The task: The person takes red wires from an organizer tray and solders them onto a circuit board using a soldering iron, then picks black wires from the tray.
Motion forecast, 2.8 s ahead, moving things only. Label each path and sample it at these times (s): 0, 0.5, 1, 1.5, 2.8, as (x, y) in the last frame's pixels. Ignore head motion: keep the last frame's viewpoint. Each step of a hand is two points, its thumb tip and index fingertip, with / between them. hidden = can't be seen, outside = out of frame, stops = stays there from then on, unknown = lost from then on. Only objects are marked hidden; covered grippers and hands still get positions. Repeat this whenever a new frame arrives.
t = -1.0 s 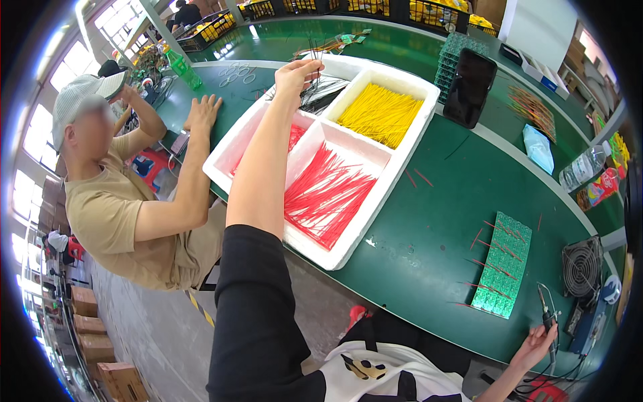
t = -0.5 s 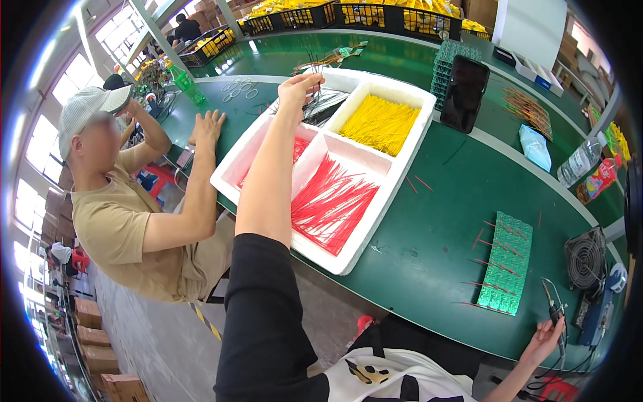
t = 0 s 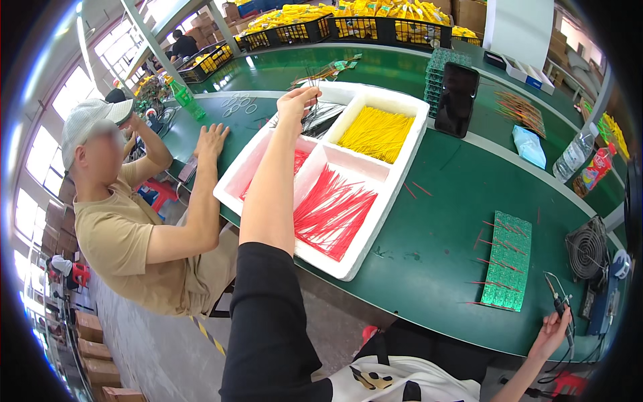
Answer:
bunch of black wires: (312, 88) (385, 117) (483, 176) (478, 178) (478, 188)
soldering iron with solder feed tube: (560, 307) (559, 302) (572, 249) (544, 235) hidden
left hand: (316, 89)/(315, 89) (319, 62)/(319, 63) (491, 184)/(484, 185) (485, 201)/(478, 201) (483, 210)/(475, 210)
right hand: (569, 313)/(564, 305) (568, 309)/(565, 302) (582, 244)/(575, 248) (552, 225)/(548, 235) unknown

